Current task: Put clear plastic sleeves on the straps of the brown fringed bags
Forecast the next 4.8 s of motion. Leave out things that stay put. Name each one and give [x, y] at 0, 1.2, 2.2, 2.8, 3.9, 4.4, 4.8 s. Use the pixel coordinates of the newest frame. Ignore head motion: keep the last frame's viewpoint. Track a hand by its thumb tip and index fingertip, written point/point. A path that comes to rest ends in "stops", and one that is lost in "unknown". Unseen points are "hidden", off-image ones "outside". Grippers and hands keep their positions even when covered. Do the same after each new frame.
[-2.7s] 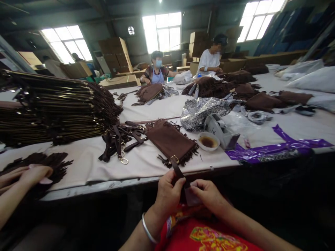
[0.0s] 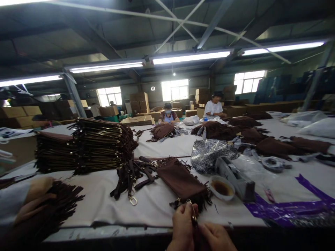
clear plastic sleeve: hidden outside [199, 239] outside [182, 221] [182, 225] [183, 229]
left hand: [192, 202]/[193, 207] [195, 223]/[193, 219] [186, 207]/[187, 209] [188, 218]/[186, 221] [189, 220]/[189, 226] unknown

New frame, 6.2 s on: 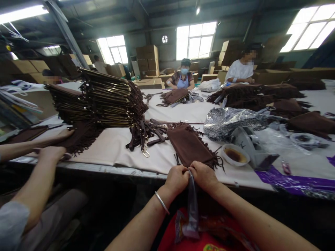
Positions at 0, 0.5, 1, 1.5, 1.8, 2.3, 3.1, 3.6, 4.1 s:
brown fringed bag with strap: [191, 146] [191, 148] [194, 147] [197, 148] [196, 146] [194, 145] [195, 144] [194, 144] [196, 147]
clear plastic sleeve: [192, 205] [193, 205] [198, 208] [185, 206] [182, 206] [185, 203] [192, 201] [195, 180] [200, 185]
left hand: [189, 172]/[192, 173] [186, 172]/[187, 173] [185, 169]/[185, 171] [195, 178]/[192, 183] [193, 179]/[191, 182] [193, 173]/[193, 180] [196, 171]/[196, 175] [196, 169]/[195, 171] [188, 157]/[192, 162]
right hand: [192, 167]/[192, 170] [198, 183]/[200, 188] [194, 202]/[195, 207] [197, 189]/[194, 192] [194, 170]/[192, 170] [194, 166]/[193, 169] [196, 165]/[195, 168] unknown

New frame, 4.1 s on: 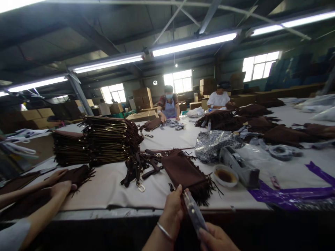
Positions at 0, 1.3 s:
left hand: [181, 184]/[186, 189] [188, 189]/[185, 193]
right hand: [199, 225]/[201, 239] [194, 209]/[196, 220]

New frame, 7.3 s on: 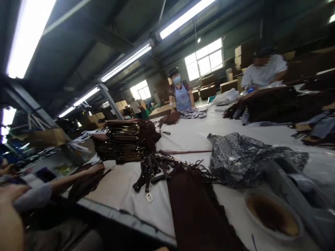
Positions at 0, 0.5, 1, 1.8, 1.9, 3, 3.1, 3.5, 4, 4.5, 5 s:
brown fringed bag with strap: hidden [200, 229] [193, 193] [187, 198] [186, 197] [188, 198] [188, 199] [186, 199] [187, 196] [190, 195] [189, 193]

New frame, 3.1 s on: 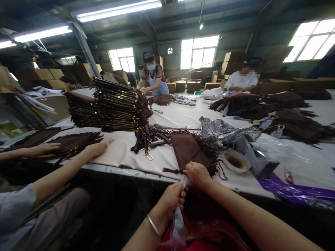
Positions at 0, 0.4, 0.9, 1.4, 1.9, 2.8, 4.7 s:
clear plastic sleeve: [178, 215] [174, 214] [175, 204] [181, 209] [182, 201] [187, 195] [182, 181]
left hand: [183, 183]/[187, 190] [184, 187]/[188, 193] [169, 228]/[177, 227] [186, 192]/[187, 200] [186, 185]/[187, 193] [192, 178]/[192, 185] [184, 181]/[185, 191]
right hand: [186, 169]/[189, 171] [189, 178]/[186, 176] [191, 171]/[186, 172] [191, 171]/[187, 172] [194, 171]/[191, 170] [190, 184]/[191, 184] [257, 178]/[256, 183]

